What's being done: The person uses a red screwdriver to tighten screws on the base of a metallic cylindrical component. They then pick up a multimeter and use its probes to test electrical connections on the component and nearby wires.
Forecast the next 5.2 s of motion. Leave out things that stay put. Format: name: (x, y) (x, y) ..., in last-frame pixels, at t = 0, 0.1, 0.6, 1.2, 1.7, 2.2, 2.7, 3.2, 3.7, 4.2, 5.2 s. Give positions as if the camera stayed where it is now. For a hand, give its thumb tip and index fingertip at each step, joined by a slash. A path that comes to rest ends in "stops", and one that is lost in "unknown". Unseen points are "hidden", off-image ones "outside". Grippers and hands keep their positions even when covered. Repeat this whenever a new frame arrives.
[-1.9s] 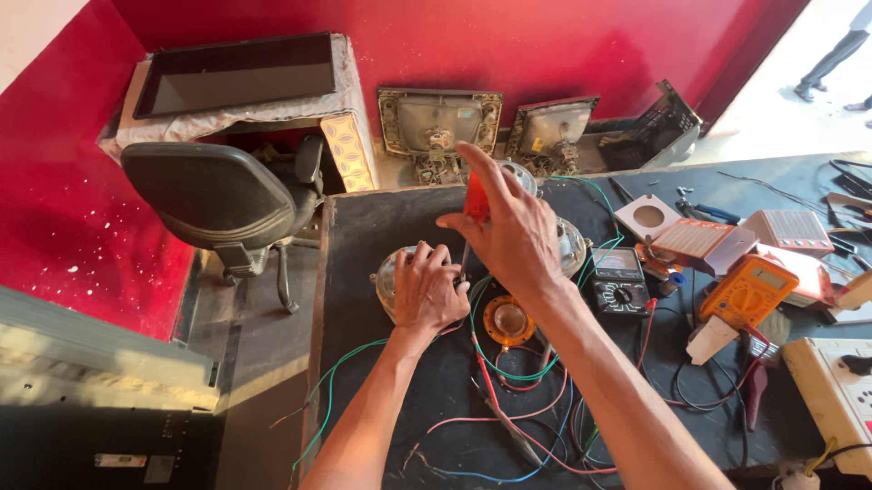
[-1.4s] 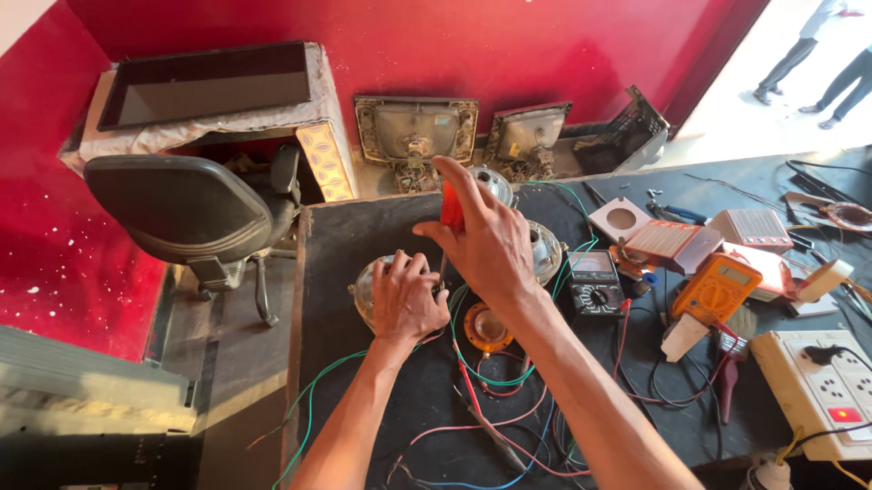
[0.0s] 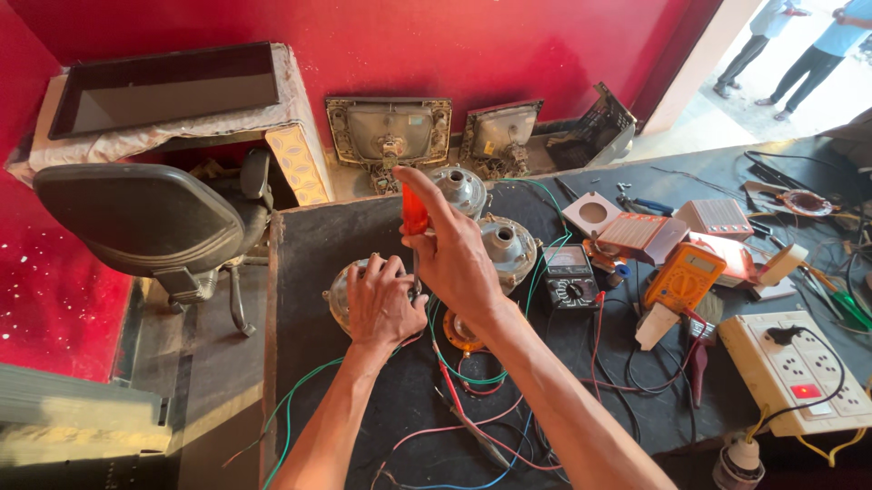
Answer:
red-handled screwdriver: (414, 229) (412, 229) (408, 236) (457, 252) (677, 306) (630, 333) stops
red multimeter probe: (450, 385) (450, 385) (450, 385) (450, 385) (450, 385) (450, 385) (450, 385) (467, 361) (624, 382) outside (597, 391)
grey multimeter probe: (481, 438) (481, 438) (481, 438) (481, 438) (481, 438) (481, 438) (481, 438) (481, 438) (452, 391) (324, 389) (341, 415)
left hand: (424, 302)/(415, 286) (424, 298)/(416, 285) (419, 295)/(412, 283) (422, 297)/(412, 290) (426, 293)/(418, 284) (401, 309)/(393, 280) (442, 414)/(441, 385) (461, 412)/(465, 377) (474, 395)/(451, 360) (318, 379)/(271, 342) (336, 404)/(310, 355)
right hand: (416, 235)/(404, 167) (414, 236)/(400, 169) (405, 242)/(394, 182) (446, 253)/(454, 222) (675, 314)/(719, 334) (631, 357)/(640, 344) (479, 420)/(485, 394) (486, 387)/(481, 358) (673, 396)/(685, 340) outside/(863, 454) (606, 418)/(614, 378)

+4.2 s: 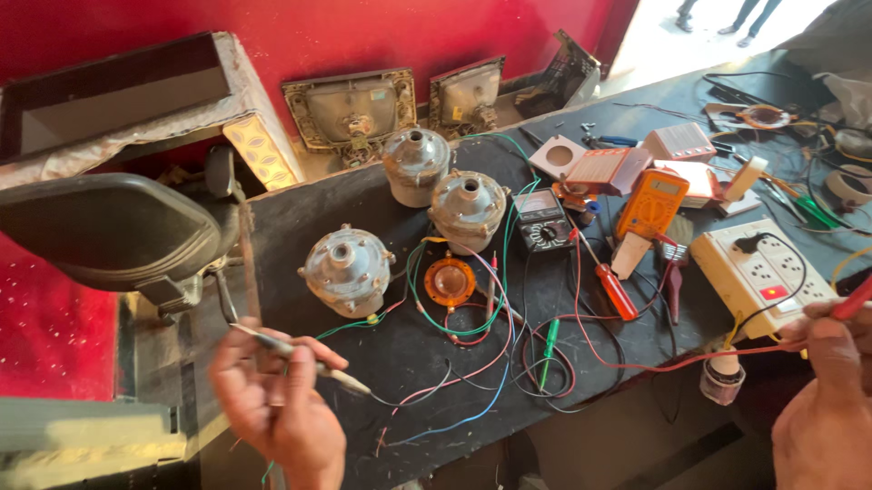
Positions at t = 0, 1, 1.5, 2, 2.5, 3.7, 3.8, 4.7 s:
red multimeter probe: (856, 297) (570, 319) (524, 365) (440, 415) (432, 412) (445, 405) stops
grey multimeter probe: (311, 361) (336, 383) (374, 384) (390, 427) hidden hidden hidden hidden
left hand: (300, 348)/(247, 320) (323, 370)/(290, 329) (383, 392)/(384, 353) (413, 397)/(426, 394) (409, 395)/(417, 410) (410, 378)/(419, 405) (413, 377)/(420, 407) (408, 384)/(420, 411)
right hand: (825, 341)/(817, 335) (581, 342)/(583, 303) (539, 384)/(533, 359) (452, 422)/(449, 399) (444, 425)/(443, 403) (545, 253)/(538, 245) (547, 249)/(540, 244) (538, 252)/(538, 246)

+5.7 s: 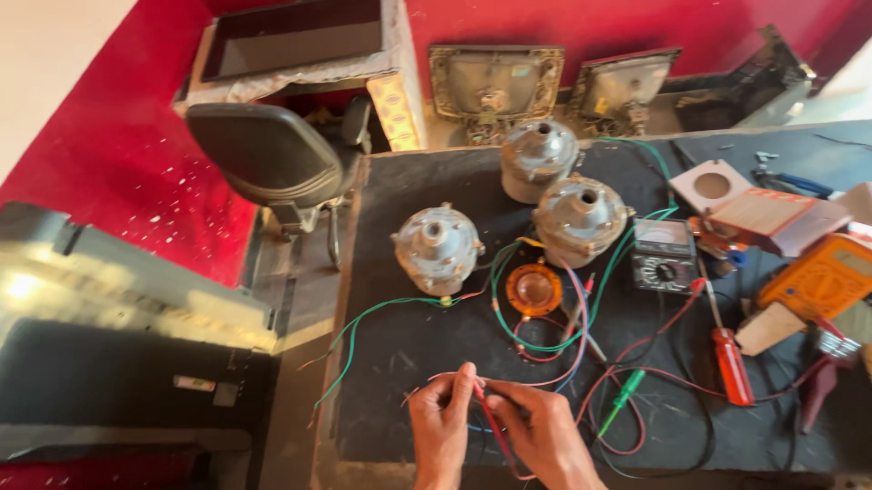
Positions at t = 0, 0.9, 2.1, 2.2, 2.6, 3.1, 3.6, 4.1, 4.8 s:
red multimeter probe: (488, 412) (493, 397) (499, 416) (494, 422) (500, 445) (542, 409) (526, 421) (459, 392) (440, 376)
grey multimeter probe: hidden hidden (392, 445) (384, 438) (346, 384) (424, 397) (414, 417) (406, 434) (409, 436)
blue wire: (568, 380) (568, 380) (568, 380) (560, 389) (572, 389) (576, 384) (569, 390) (538, 400) (538, 400)
left hand: (468, 369)/(479, 385) (478, 380)/(482, 395) (362, 395)/(379, 390) (348, 390)/(365, 384) (327, 356)/(345, 349) (444, 380)/(452, 363) (435, 382)/(454, 393) (410, 417)/(425, 432) (396, 409)/(409, 395)
right hand: (493, 401)/(489, 379) (497, 404)/(491, 380) (494, 417)/(498, 414) (486, 421)/(487, 417) (501, 454)/(494, 446) (521, 413)/(534, 425) (502, 427)/(530, 429) (450, 408)/(446, 386) (432, 385)/(430, 365)

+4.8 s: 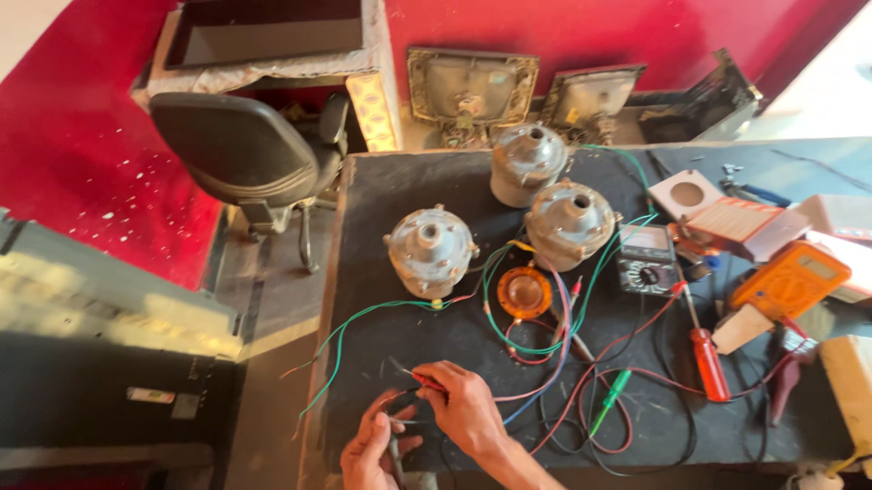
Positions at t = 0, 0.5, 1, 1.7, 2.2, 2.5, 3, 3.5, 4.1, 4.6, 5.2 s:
red multimeter probe: (429, 382) (507, 372) (523, 365) (525, 372) (518, 392) (508, 396) (551, 390) (548, 385) (544, 402) (547, 396) (535, 394)
grey multimeter probe: (394, 446) (445, 425) (449, 423) (457, 421) (461, 420) (466, 424) (463, 427) (461, 429) (466, 419) (464, 426) (455, 396)
pink wire: (557, 370) (581, 361) (583, 343) (583, 351) (587, 357) stops
blue wire: (530, 404) hidden hidden (576, 381) (581, 374) (583, 371) (587, 365) (588, 368) (586, 376) stops
left hand: (380, 418)/(392, 403) (429, 379)/(446, 403) (436, 377)/(452, 400) (451, 375)/(463, 399) (451, 370)/(467, 390) (457, 374)/(470, 394) (465, 372)/(473, 370) (464, 371)/(469, 363) (478, 377)/(485, 363) (468, 370)/(482, 362) (476, 376)/(475, 355)
right hand: (421, 391)/(418, 371) (492, 373)/(490, 346) (507, 399)/(491, 359) (517, 374)/(519, 356) (499, 387)/(507, 374) (491, 390)/(497, 378) (525, 379)/(535, 377) (525, 375)/(533, 371) (527, 385)/(530, 377) (529, 383)/(531, 368) (515, 387)/(520, 372)

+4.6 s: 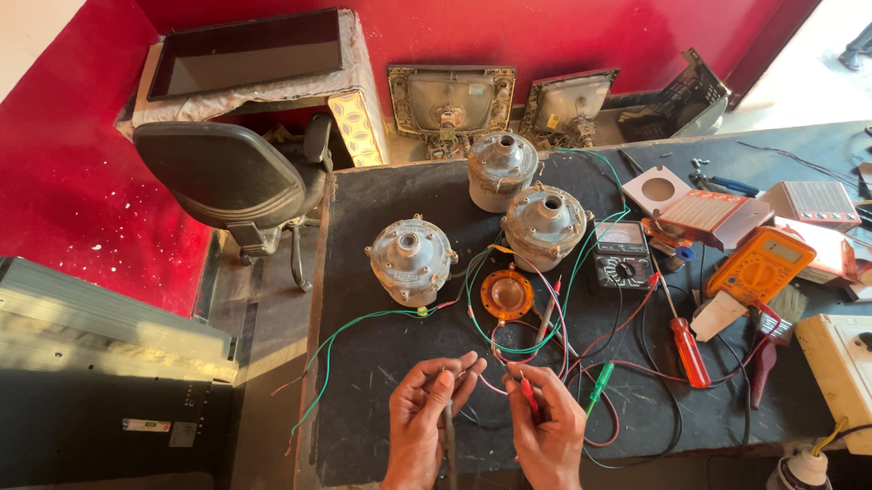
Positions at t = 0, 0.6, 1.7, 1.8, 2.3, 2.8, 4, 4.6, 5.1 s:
red multimeter probe: (529, 395) (516, 393) (510, 391) (514, 390) (510, 392) (525, 400) hidden hidden hidden
grey multimeter probe: (448, 430) (440, 402) (454, 413) (457, 410) (447, 413) (450, 414) hidden (500, 382) (536, 378)
pink wire: (565, 354) (567, 357) (573, 355) (574, 355) (569, 354) (571, 355) (321, 353) (584, 327) (609, 335)
blue wire: (563, 372) (563, 374) (572, 375) (573, 375) (569, 373) (573, 372) (666, 356) (605, 302) (605, 302)
left hand: (449, 374)/(463, 365) (459, 380)/(458, 360) (465, 381)/(485, 384) (467, 385)/(486, 389) (478, 396)/(489, 403) (482, 402)/(495, 398) (277, 377)/(294, 369) (529, 368)/(535, 386) (571, 366)/(577, 369)
right hand: (510, 383)/(511, 368) (497, 388)/(501, 374) (498, 392)/(499, 374) (508, 392)/(503, 373) (505, 387)/(496, 376) (496, 392)/(509, 398) (804, 368)/(792, 395) (578, 334)/(589, 356) (580, 329)/(595, 350)

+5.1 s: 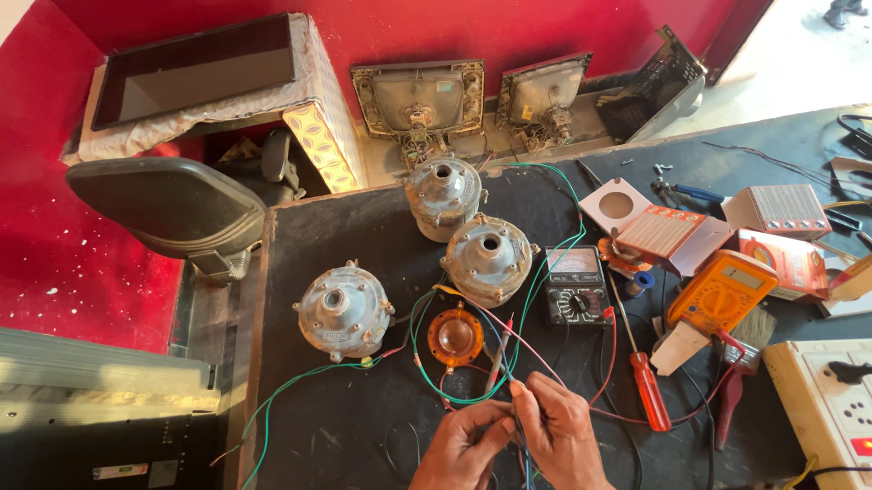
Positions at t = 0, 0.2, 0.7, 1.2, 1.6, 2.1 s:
red multimeter probe: hidden hidden (537, 393) (551, 378) stops
grey multimeter probe: (477, 436) (473, 429) (450, 411) (429, 394) stops
pink wire: (556, 378) (548, 367) (553, 369) (543, 421) stops
left hand: (509, 423)/(519, 423) (506, 416)/(510, 434) (489, 398)/(499, 420) (409, 390)/(362, 360) (363, 442)/(328, 397) (341, 433)/(340, 393)
right hand: (516, 386)/(533, 407) (516, 381)/(534, 399) (516, 381)/(545, 403) (561, 400)/(573, 349) outside outside

